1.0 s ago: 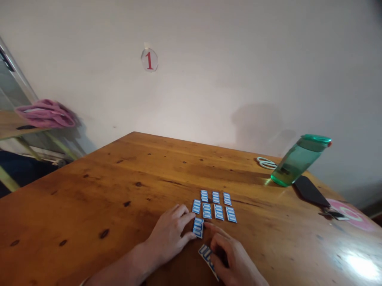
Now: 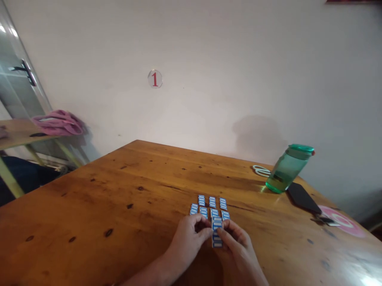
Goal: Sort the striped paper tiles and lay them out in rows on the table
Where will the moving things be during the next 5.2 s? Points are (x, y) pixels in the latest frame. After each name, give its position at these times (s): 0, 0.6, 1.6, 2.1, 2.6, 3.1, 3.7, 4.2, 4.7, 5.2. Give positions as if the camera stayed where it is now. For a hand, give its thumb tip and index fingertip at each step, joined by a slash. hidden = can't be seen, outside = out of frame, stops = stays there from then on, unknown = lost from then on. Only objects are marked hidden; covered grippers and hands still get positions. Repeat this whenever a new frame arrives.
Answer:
long stack of blue striped paper tiles: (217, 234) (212, 234) (210, 236) (209, 237) (221, 240) stops
left hand: (214, 232)/(213, 232) (211, 230)/(214, 238) (212, 225)/(207, 235) (210, 230)/(207, 239) (191, 211)/(196, 216) (190, 207)/(194, 213) (185, 205)/(189, 208) (178, 199)/(184, 199) (182, 203)/(187, 202) (181, 202)/(187, 201)
right hand: (216, 228)/(220, 233) (212, 230)/(213, 236) (213, 232)/(215, 241) (210, 234)/(215, 243) (222, 237)/(225, 247) (224, 235)/(223, 243) (225, 234)/(226, 234) (244, 219)/(243, 219) unknown

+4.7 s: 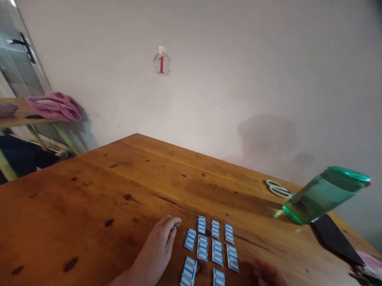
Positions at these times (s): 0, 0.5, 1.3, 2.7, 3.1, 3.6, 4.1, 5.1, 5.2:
short stack of blue striped paper tiles: (189, 272) (189, 272) (189, 272) (176, 269) hidden hidden hidden hidden hidden
pile of blue striped paper tiles: (212, 241) (212, 241) (212, 241) (194, 238) (141, 245) (126, 252) (122, 251) (133, 268) (132, 270)
left hand: (176, 228)/(183, 225) (176, 224)/(183, 223) (174, 220)/(182, 219) (235, 264)/(216, 224) (181, 261)/(171, 220) (163, 277)/(162, 230) (141, 265)/(143, 224) (140, 249)/(137, 214) (134, 253)/(133, 217)

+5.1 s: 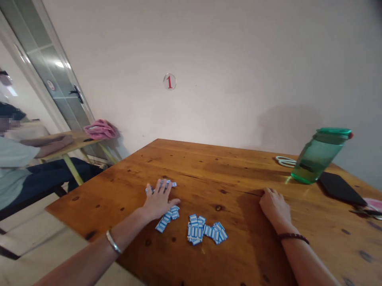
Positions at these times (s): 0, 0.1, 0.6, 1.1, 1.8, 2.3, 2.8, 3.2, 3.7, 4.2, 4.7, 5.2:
pile of blue striped paper tiles: (177, 214) (177, 215) (182, 217) (181, 216) (191, 217) (188, 212) (169, 206) (177, 216) (179, 220) (184, 219) (179, 219) (181, 221)
left hand: (180, 201)/(173, 185) (177, 203)/(171, 187) (179, 209)/(172, 191) (167, 202)/(158, 188) (196, 225)/(197, 203) (234, 248)/(228, 216) (177, 205)/(169, 189) (167, 198)/(162, 186) (178, 228)/(179, 204) (233, 278)/(230, 229) (196, 232)/(192, 204) (173, 208)/(173, 194)
right hand: (267, 196)/(261, 194) (267, 196)/(261, 194) (267, 196)/(261, 195) (267, 196)/(261, 195) (267, 195)/(261, 194) (267, 195)/(261, 195) (266, 195)/(260, 194) (266, 195)/(261, 194) (266, 195)/(261, 194) (266, 195)/(261, 195) (267, 195)/(260, 194) (212, 207)/(209, 205)

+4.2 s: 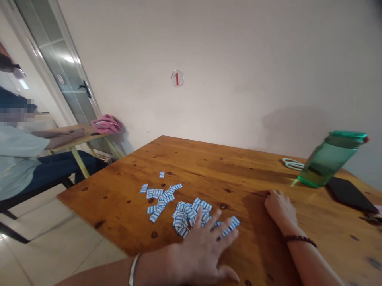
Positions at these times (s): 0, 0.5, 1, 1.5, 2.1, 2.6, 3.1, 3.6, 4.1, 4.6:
pile of blue striped paper tiles: (189, 214) (184, 215) (185, 217) (179, 210) (181, 207) (182, 210) (186, 210) (187, 209) (183, 209) (189, 205)
left hand: (238, 274)/(236, 227) (201, 228)/(197, 201) (178, 203)/(178, 190) (173, 190)/(169, 178) (180, 200)/(179, 187) (175, 196)/(171, 182) (185, 205)/(190, 192) (168, 187)/(168, 178) (183, 215)/(179, 194) (167, 201)/(162, 187)
right hand: (272, 196)/(266, 196) (273, 196)/(266, 195) (217, 204)/(214, 203) (192, 226)/(191, 205) (198, 221)/(196, 203) (193, 234)/(188, 209) (189, 242)/(180, 223) (176, 262)/(167, 230) (193, 229)/(189, 210) (180, 260)/(172, 228)

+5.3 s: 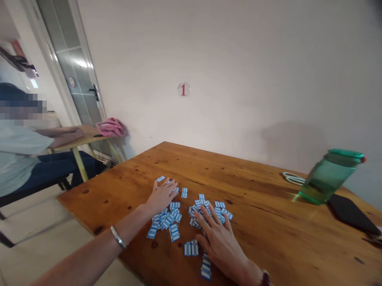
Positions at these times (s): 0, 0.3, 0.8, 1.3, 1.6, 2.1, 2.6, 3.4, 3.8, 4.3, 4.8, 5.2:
left hand: (176, 191)/(178, 184) (169, 193)/(170, 186) (175, 243)/(180, 217) (180, 225)/(183, 205) (195, 226)/(200, 210) (182, 202)/(180, 188) (180, 205)/(175, 189) (193, 207)/(193, 194) (181, 196)/(186, 187) (181, 199)/(185, 188) (187, 201)/(183, 187) (188, 204)/(180, 188)
right hand: (198, 235)/(193, 214) (183, 272)/(174, 233) (204, 225)/(205, 206) (192, 241)/(188, 215) (204, 226)/(199, 216) (202, 232)/(199, 211) (186, 258)/(181, 228) (210, 218)/(210, 205) (198, 231)/(196, 210) (193, 236)/(187, 223) (194, 230)/(191, 216) (192, 236)/(188, 216)

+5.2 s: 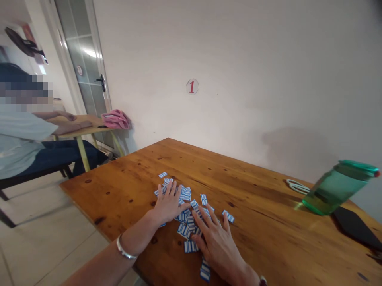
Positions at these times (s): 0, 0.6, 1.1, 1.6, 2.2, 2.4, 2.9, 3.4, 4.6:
left hand: (189, 202)/(181, 186) (179, 191)/(181, 184) (191, 206)/(191, 192) (169, 188)/(167, 178) (170, 200)/(169, 185) (171, 201)/(166, 188) (171, 190)/(170, 179) (172, 199)/(170, 184) (199, 225)/(197, 202)
right hand: (192, 235)/(189, 215) (195, 232)/(193, 216) (194, 236)/(191, 217) (190, 247)/(187, 220) (191, 245)/(188, 220) (192, 245)/(188, 221) (192, 245)/(187, 220) (202, 232)/(198, 210) (206, 230)/(204, 213)

